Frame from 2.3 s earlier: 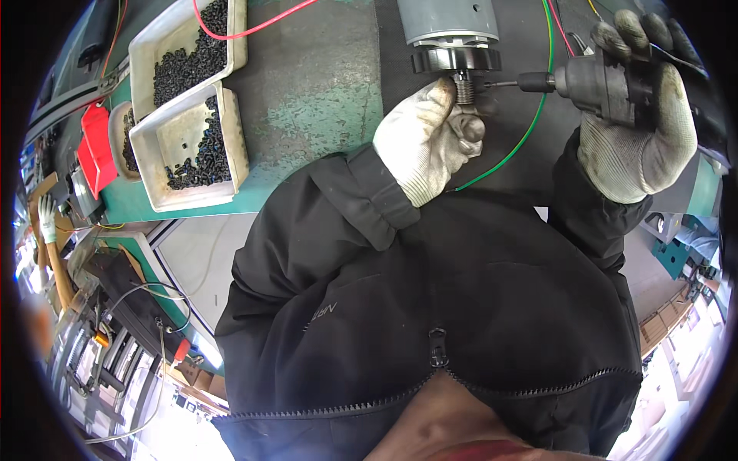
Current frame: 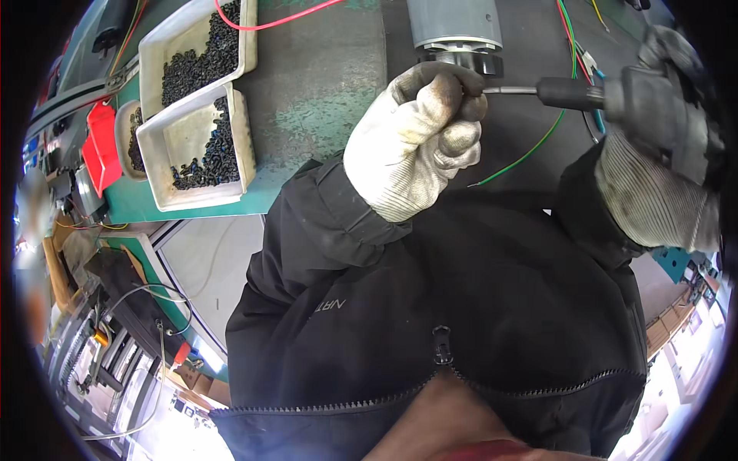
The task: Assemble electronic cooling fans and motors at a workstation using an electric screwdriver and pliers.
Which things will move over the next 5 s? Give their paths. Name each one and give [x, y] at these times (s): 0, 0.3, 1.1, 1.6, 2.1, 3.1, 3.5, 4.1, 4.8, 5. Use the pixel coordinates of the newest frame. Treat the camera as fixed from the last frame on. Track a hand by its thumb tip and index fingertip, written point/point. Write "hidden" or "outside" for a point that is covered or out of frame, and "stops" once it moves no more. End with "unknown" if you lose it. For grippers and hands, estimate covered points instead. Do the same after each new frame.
black electric screwdriver: [663, 118] [660, 117] [619, 123] [634, 131] [640, 139] [597, 105] [588, 104] [636, 97] [701, 110] [701, 110]
blue-handled pliers: [593, 71] [593, 71] [593, 71] [593, 71] [593, 71] [593, 71] [593, 71] [593, 71] [593, 71] [654, 94]
grey fan motor with green and red wires: [454, 16] [454, 16] [454, 16] [454, 16] [454, 16] [464, 33] [469, 35] [461, 15] outside outside
left hand: [435, 84]/[475, 79] [459, 82]/[478, 87] [457, 87]/[469, 135] [459, 99]/[474, 121] [496, 109]/[489, 158] [486, 96]/[487, 95] [489, 93]/[492, 94] [482, 94]/[473, 86] [145, 160]/[138, 163] [137, 139]/[132, 137]
right hand: [698, 137]/[693, 115] [713, 157]/[695, 108] [695, 138]/[665, 79] [710, 140]/[682, 77] [708, 136]/[681, 73] [668, 123]/[648, 54] [659, 94]/[636, 11] unknown

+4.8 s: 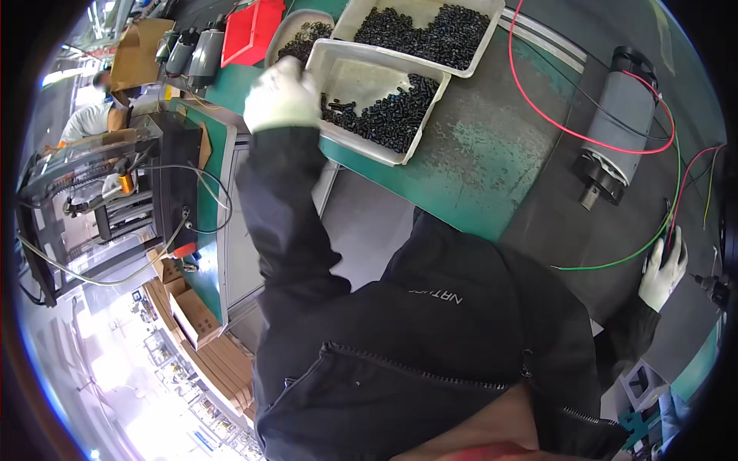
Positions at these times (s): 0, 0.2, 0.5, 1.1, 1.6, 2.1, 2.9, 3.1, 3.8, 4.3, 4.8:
blue-handled pliers: [669, 225] [694, 260] [692, 278] [699, 321] [703, 265] [687, 251] [684, 146] [721, 235] [712, 249] [671, 230] [671, 230]
grey fan motor with green and red wires: [619, 124] [619, 124] [619, 124] [619, 124] [619, 124] [619, 124] [612, 127] [637, 170] [631, 217] [585, 259] [595, 250]
small retaining ring: hidden hidden hidden hidden hidden [629, 181] hidden hidden [667, 227] [612, 272] [635, 269]
left hand: [306, 71]/[292, 68] [292, 48]/[286, 43] [290, 38]/[284, 34] [286, 22]/[287, 23] [267, 47]/[263, 42] [621, 167]/[627, 159] [649, 80]/[613, 58] [690, 170]/[670, 73] [624, 313]/[690, 241] [651, 273]/[699, 209] [643, 282]/[700, 237]
right hand: [664, 242]/[680, 230] [684, 260]/[691, 252] [688, 289]/[689, 280] unknown

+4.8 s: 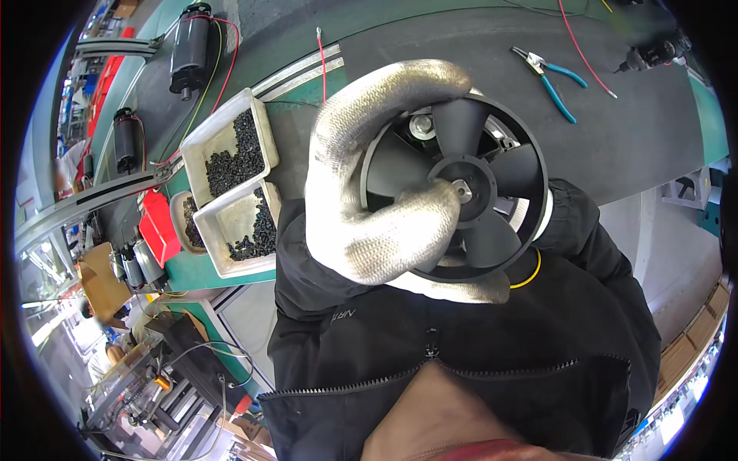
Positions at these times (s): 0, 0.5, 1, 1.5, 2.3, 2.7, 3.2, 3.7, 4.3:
black electric screwdriver: [657, 52] [657, 52] [657, 52] [657, 52] [657, 52] [657, 52] [657, 52] [657, 52] [688, 131]
grey fan motor with green and red wires: [455, 191] [458, 183] [512, 87] outside outside stops
grey fan motor with yellow and red wires: [190, 51] [190, 51] [190, 51] [190, 51] [202, 31] outside [406, 56] [389, 57] [389, 57]
left hand: [461, 205]/[449, 94] [509, 255]/[513, 161] [541, 125]/[528, 37] [558, 213]/[564, 197] [510, 178]/[499, 168] [398, 31]/[342, 16] [428, 230]/[422, 206] [214, 147]/[206, 145] [193, 212]/[194, 195]
right hand: [447, 239]/[465, 106] [454, 241]/[471, 104] [455, 157]/[462, 63] unknown

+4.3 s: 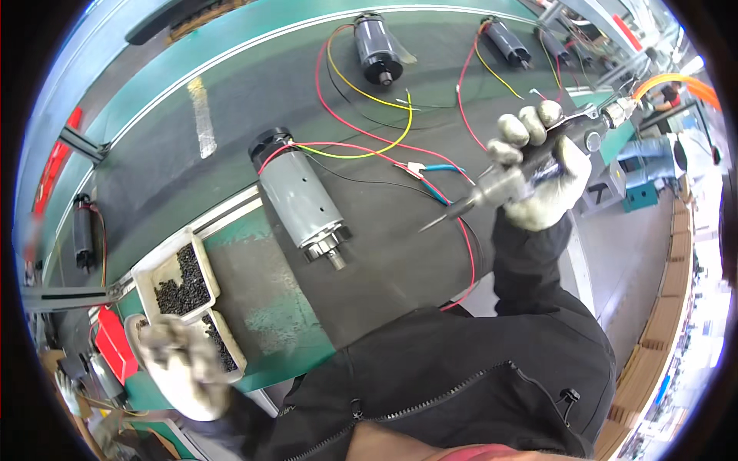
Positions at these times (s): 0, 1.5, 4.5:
black electric screwdriver: [533, 171] [431, 190] hidden
grey fan motor with yellow and red wires: [299, 196] [318, 214] [278, 256]
left hand: [166, 328]/[165, 314] [331, 257]/[347, 251] [248, 322]/[269, 307]
right hand: [561, 147]/[543, 116] [463, 155]/[432, 133] [463, 162]/[446, 140]

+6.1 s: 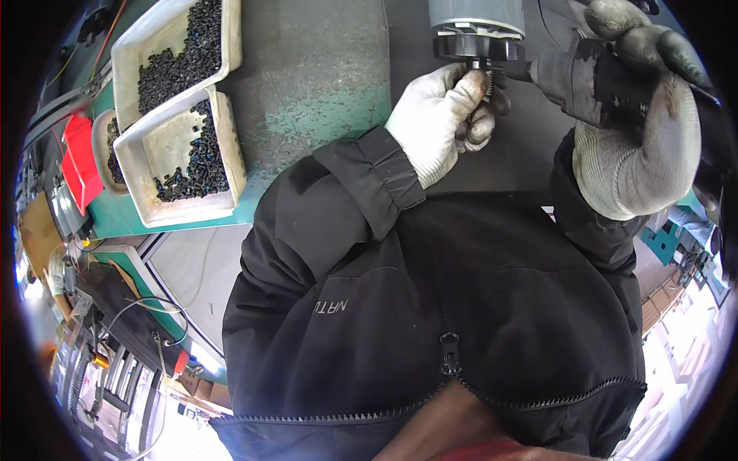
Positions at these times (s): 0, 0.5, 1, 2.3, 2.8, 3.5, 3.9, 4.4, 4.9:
black electric screwdriver: [623, 92] [693, 156] [716, 189] hidden [702, 121] stops
blue-handled pliers: hidden [604, 75] [604, 75] [655, 102] [676, 111] [647, 82] [614, 117] [623, 135] [618, 137]
grey fan motor with yellow and red wires: [476, 10] outside stops
small retaining ring: hidden hidden hidden hidden hidden hidden [532, 116] [520, 167] [516, 159]
left hand: [485, 71]/[500, 83] [145, 165]/[142, 152] [130, 113]/[120, 113] [101, 152]/[97, 145] [160, 76]/[154, 43] [399, 26]/outside [527, 107]/[508, 54] [581, 149]/[513, 74] [552, 149]/[531, 67]

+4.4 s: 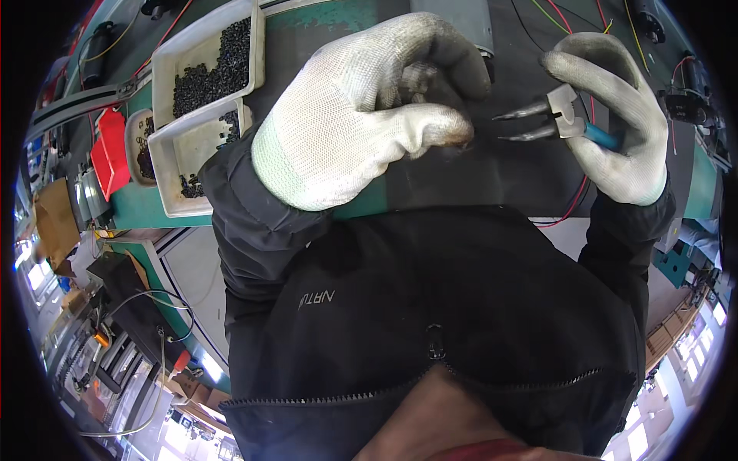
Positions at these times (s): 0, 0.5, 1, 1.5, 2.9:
blue-handled pliers: [571, 115] [564, 117] [541, 114] outside [681, 122]
grey fan motor with yellow and red wires: [455, 14] [455, 14] [455, 14] [461, 9] [532, 93]
small retaining ring: [461, 146] [464, 144] [465, 131] hidden hidden
left hand: [495, 115]/[459, 79] [483, 126]/[477, 71] [469, 116]/[470, 64] outside [567, 226]/[597, 63]
right hand: [573, 110]/[552, 60] [586, 131]/[554, 64] [570, 118]/[528, 64] outside [695, 184]/[673, 80]

